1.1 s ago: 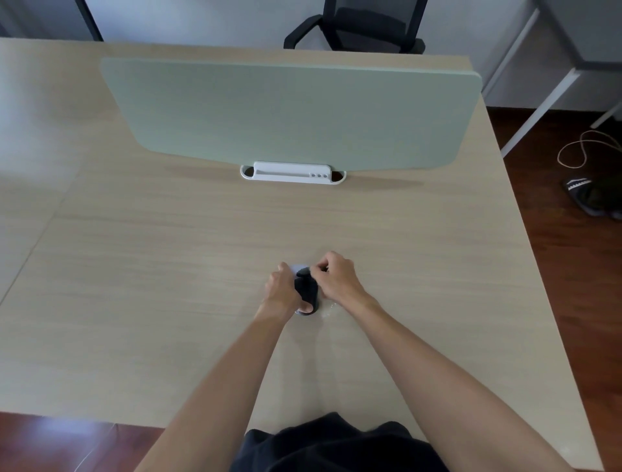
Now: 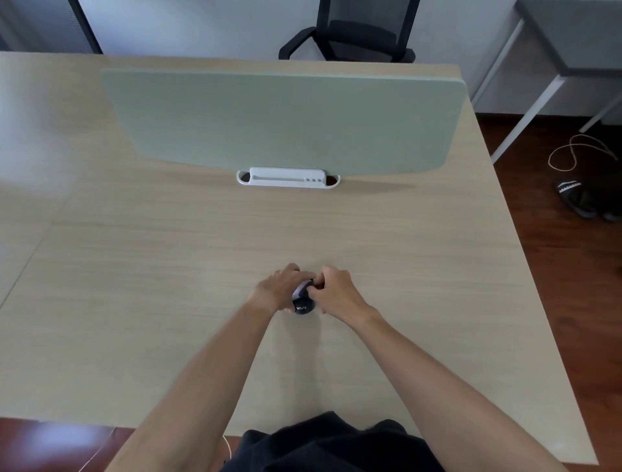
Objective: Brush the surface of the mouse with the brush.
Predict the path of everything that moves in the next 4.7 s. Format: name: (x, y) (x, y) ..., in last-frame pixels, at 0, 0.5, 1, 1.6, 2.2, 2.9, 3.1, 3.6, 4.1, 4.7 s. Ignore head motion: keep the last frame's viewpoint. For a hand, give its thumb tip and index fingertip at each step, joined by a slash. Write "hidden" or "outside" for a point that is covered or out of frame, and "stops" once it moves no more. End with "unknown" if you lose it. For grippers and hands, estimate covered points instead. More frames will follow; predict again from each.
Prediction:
black computer mouse: (303, 299) (296, 297) (292, 293) (296, 294) (293, 292) (291, 292) (293, 292) (303, 293) (304, 297) (292, 303)
black-handled brush with pale bristles: (310, 287) (311, 296) (321, 308) (322, 297) (306, 288) (288, 280) (308, 272) (313, 282) (310, 285) (307, 291)
left hand: (292, 312)/(311, 285) (278, 291)/(297, 281) (285, 311)/(278, 282) (278, 302)/(275, 288) (288, 310)/(279, 290) (287, 311)/(277, 293) (288, 314)/(275, 292) (318, 300)/(289, 288) (297, 296)/(295, 286) (293, 316)/(289, 292)
right hand: (315, 288)/(320, 292) (327, 302)/(323, 302) (326, 306)/(327, 307) (329, 295)/(331, 301) (314, 294)/(317, 293) (293, 272)/(294, 274) (317, 272)/(320, 271) (322, 281)/(326, 284) (319, 287)/(322, 290) (311, 297)/(322, 304)

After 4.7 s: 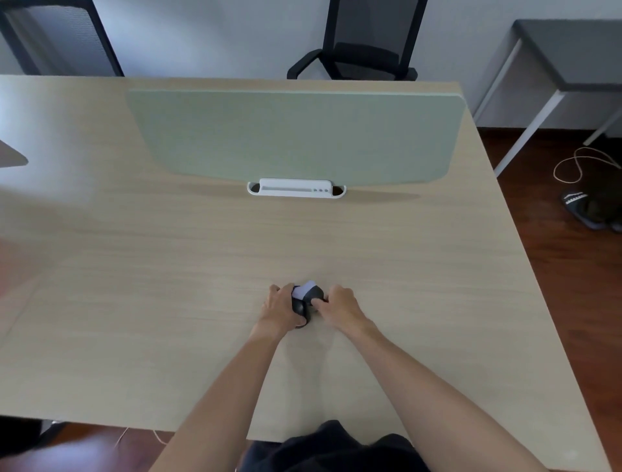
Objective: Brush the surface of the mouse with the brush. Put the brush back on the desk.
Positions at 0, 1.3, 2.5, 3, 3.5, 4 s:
black-handled brush with pale bristles: (315, 295) (323, 307) (312, 285) (322, 303) (322, 327) (350, 341)
left hand: (301, 320)/(297, 296) (299, 325)/(295, 300) (295, 321)/(285, 283) (297, 318)/(280, 281) (298, 319)/(290, 292) (279, 328)/(273, 307)
right hand: (318, 301)/(329, 308) (334, 319)/(335, 323) (329, 287)/(332, 290) (334, 308)/(326, 296) (335, 337)/(346, 343) (344, 352)/(355, 358)

